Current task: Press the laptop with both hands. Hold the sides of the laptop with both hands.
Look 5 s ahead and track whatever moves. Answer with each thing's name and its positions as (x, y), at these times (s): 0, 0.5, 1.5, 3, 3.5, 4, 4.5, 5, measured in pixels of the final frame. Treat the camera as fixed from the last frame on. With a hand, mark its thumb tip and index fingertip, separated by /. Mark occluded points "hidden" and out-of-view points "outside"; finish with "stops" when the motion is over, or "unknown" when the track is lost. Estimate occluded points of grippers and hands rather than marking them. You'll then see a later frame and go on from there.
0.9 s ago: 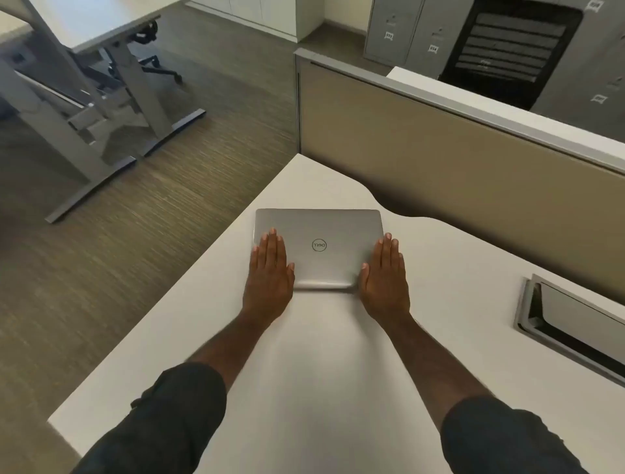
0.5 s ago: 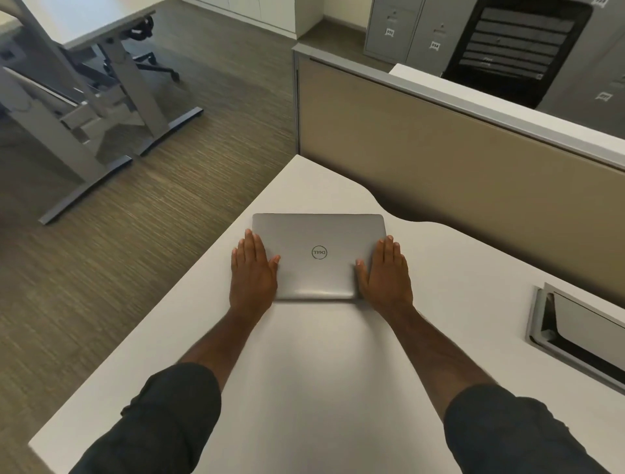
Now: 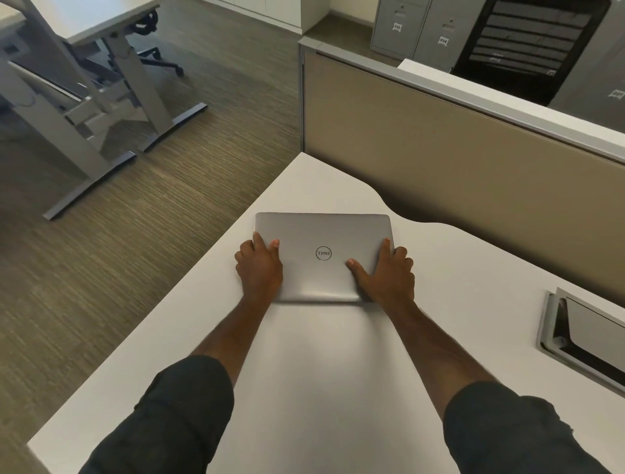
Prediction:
closed silver Dell laptop: (323, 255) (325, 258) (336, 321) (378, 469) outside outside stops
left hand: (274, 243)/(255, 236) (282, 250)/(255, 231) (285, 316)/(255, 281) (315, 459)/(280, 404) outside/(292, 428) outside/(300, 438) outside/(301, 442) outside/(302, 442)
right hand: (350, 261)/(388, 244) (346, 257)/(390, 240) (362, 323)/(413, 294) outside/(477, 440) outside outside outside outside

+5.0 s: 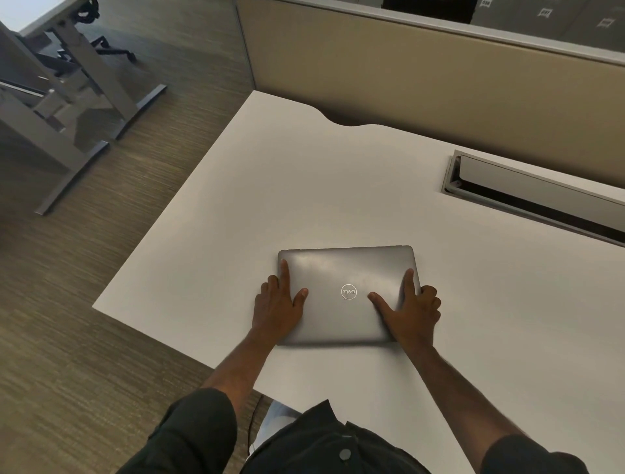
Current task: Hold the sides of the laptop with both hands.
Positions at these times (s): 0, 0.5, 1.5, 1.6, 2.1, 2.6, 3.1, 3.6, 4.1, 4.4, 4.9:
closed silver Dell laptop: (349, 293) (349, 294) (349, 293) (348, 294) (348, 295) (360, 300) (365, 304) stops
left hand: (303, 290)/(280, 262) (306, 282)/(277, 256) (322, 294)/(285, 258) (321, 294)/(284, 256) (320, 289)/(291, 242) (334, 289)/(313, 240) (338, 293)/(317, 243) (338, 292)/(318, 244) (338, 292)/(319, 245) (338, 291)/(318, 248) (325, 277)/(318, 249)
right hand: (371, 295)/(411, 275) (377, 290)/(414, 270) (375, 291)/(417, 274) (375, 291)/(417, 275) (377, 295)/(424, 286) (390, 306)/(440, 306) (394, 309)/(444, 309) (396, 310)/(444, 309) (397, 310)/(446, 310) (396, 310)/(447, 311) (396, 306)/(441, 302)

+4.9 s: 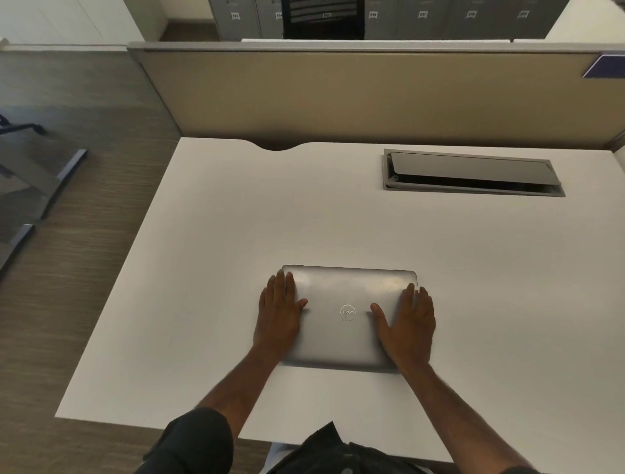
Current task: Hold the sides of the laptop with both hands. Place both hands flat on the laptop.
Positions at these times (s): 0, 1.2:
left hand: (301, 301)/(287, 276) (335, 300)/(326, 273)
right hand: (375, 308)/(412, 290) (355, 303)/(372, 278)

